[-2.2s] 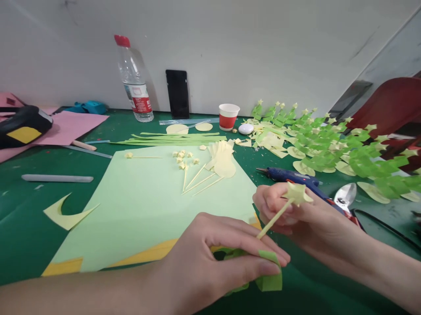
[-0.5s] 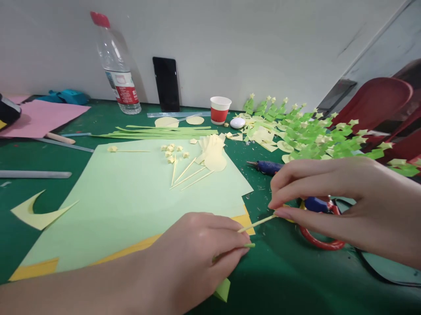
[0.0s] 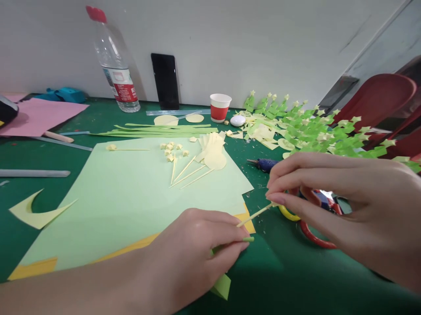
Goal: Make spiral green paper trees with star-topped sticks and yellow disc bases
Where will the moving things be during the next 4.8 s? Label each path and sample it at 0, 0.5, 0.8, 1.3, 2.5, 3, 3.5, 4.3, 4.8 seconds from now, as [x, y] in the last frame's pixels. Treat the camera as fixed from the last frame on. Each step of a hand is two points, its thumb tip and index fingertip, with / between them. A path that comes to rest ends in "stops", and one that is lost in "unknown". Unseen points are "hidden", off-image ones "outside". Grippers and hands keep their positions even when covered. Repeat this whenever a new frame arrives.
star-topped yellow stick: [253, 216] [255, 223] [254, 215] [249, 195] [240, 205] [237, 197] [230, 193] stops
green spiral paper strip: [222, 270] [234, 274] [242, 262] [245, 256] [244, 248] [245, 244] [238, 225] [235, 226] [234, 226]
blue hot glue gun: [284, 171] [284, 171] [284, 171] [284, 171] [284, 171] [335, 161] [308, 162] [272, 173] [271, 174]
left hand: [247, 241]/[249, 254] [254, 255]/[265, 268] [261, 254]/[271, 259] [260, 230]/[267, 239] [248, 225]/[261, 231] [247, 213]/[255, 218] [240, 209]/[251, 209] [241, 215]/[252, 213] [240, 214]/[250, 212]
right hand: [276, 193]/[274, 212] [299, 119]/[306, 134] [269, 136]/[267, 135] [246, 198]/[239, 200] [299, 182]/[314, 187] [309, 172]/[312, 186] [291, 195]/[304, 179] [272, 203]/[289, 185] [276, 198]/[291, 190]

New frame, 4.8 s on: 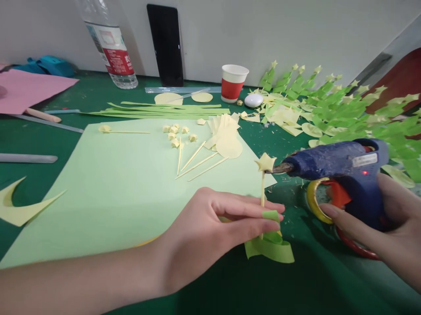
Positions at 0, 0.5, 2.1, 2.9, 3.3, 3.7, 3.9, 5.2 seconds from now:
star-topped yellow stick: [263, 194] [262, 195] [262, 193] [281, 171] hidden hidden hidden [286, 151]
left hand: [277, 223]/[294, 223] [277, 226]/[294, 226] [282, 225]/[299, 221] [317, 205]/[343, 192] unknown

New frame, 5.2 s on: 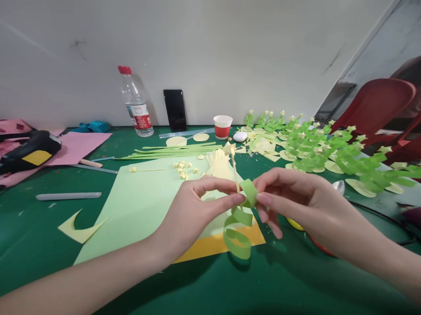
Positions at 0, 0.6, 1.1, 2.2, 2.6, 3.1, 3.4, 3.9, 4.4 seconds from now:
star-topped yellow stick: [237, 181] [246, 190] [251, 193] [257, 203] [257, 203] [258, 203] [262, 204] [263, 207] [264, 209]
green spiral paper strip: [240, 219] [250, 210] [254, 219] [261, 204] [261, 203] [258, 201] [253, 199] [254, 196] [256, 199]
left hand: [245, 194]/[246, 196] [254, 210]/[252, 215] [254, 211]/[255, 221] [263, 220]/[263, 229] [262, 221]/[264, 236] [263, 222]/[264, 238] [263, 226]/[263, 238] [264, 230]/[265, 246] [263, 230]/[264, 245]
right hand: [251, 198]/[255, 205] [249, 211]/[252, 215] [247, 211]/[252, 217] [263, 188]/[275, 200] [266, 181]/[272, 199] [264, 180]/[266, 194] [261, 186]/[264, 188] [268, 187]/[265, 187] [269, 191]/[264, 188]

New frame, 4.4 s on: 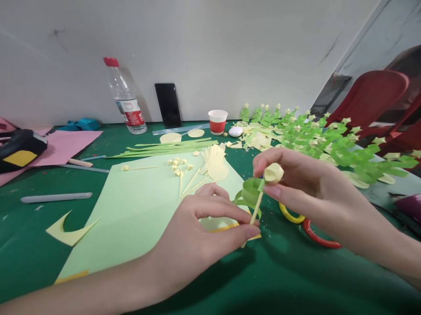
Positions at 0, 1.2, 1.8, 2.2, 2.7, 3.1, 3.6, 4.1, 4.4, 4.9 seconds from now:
star-topped yellow stick: [257, 206] [245, 190] [254, 190] [250, 201] [248, 209] [250, 204] [259, 183] [253, 183] [252, 186] [253, 182]
green spiral paper strip: [249, 195] [235, 178] [231, 185] [230, 190] [225, 197] [225, 193] [222, 200] [228, 207] [238, 206] [239, 196]
left hand: [256, 227]/[257, 243] [250, 210]/[250, 212] [237, 193]/[228, 182] [239, 196]/[239, 198] [242, 203]/[224, 187] [237, 193]/[240, 196] [226, 192]/[235, 210] [250, 219]/[236, 221] [259, 236]/[248, 212] [250, 213]/[236, 210]
right hand: [262, 186]/[257, 183] [240, 201]/[246, 212] [245, 206]/[248, 213] [236, 217]/[254, 228] [236, 217]/[247, 234] [241, 218]/[251, 234] [251, 192]/[258, 208] [253, 197]/[255, 210] [251, 198]/[253, 210] [245, 193]/[250, 206]

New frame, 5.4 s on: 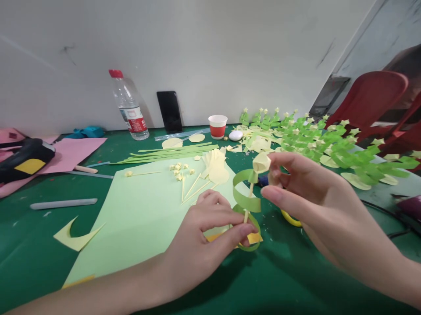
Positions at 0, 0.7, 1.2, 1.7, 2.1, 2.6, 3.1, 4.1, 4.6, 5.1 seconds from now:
star-topped yellow stick: [249, 201] [259, 208] [261, 208] [259, 205] [255, 203] [239, 201] [239, 200] [242, 207] [246, 206] [244, 204]
green spiral paper strip: [246, 207] [254, 219] [255, 219] [252, 214] [250, 211] [243, 210] [240, 213] [243, 218] stops
left hand: [255, 223]/[254, 258] [258, 235]/[260, 270] [259, 235]/[261, 266] [254, 230]/[256, 252] [248, 227]/[255, 245] [245, 217]/[248, 236] [242, 220]/[245, 236] [248, 229]/[252, 243] [248, 231]/[251, 243] [244, 226]/[248, 245]
right hand: [255, 189]/[257, 175] [259, 189]/[264, 181] [261, 190]/[269, 182] [272, 178]/[272, 185] [264, 176]/[265, 182] [263, 179]/[257, 175] [246, 208]/[246, 216] [243, 217]/[248, 222] [244, 223]/[252, 231] [259, 206]/[263, 209]

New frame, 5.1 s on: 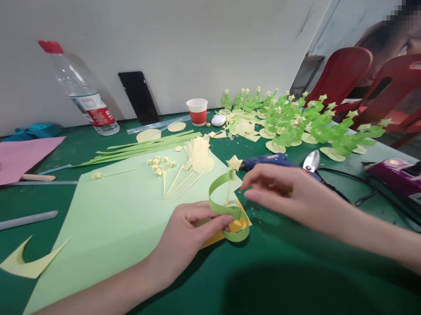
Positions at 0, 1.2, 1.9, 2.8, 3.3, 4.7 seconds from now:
star-topped yellow stick: [229, 193] [218, 185] [221, 187] [220, 187] [220, 188] [221, 190]
green spiral paper strip: [228, 208] [221, 201] [220, 203] [220, 203] [220, 204] [228, 196]
blue hot glue gun: [280, 163] [288, 161] [278, 165] [279, 169] [280, 170] [232, 170]
left hand: [230, 218]/[235, 238] [227, 212]/[230, 230] [230, 211]/[231, 228] [228, 211]/[231, 230] [227, 212]/[230, 231] [227, 210]/[229, 234]
right hand: [244, 193]/[249, 196] [276, 193]/[291, 182] [274, 191]/[289, 193] unknown

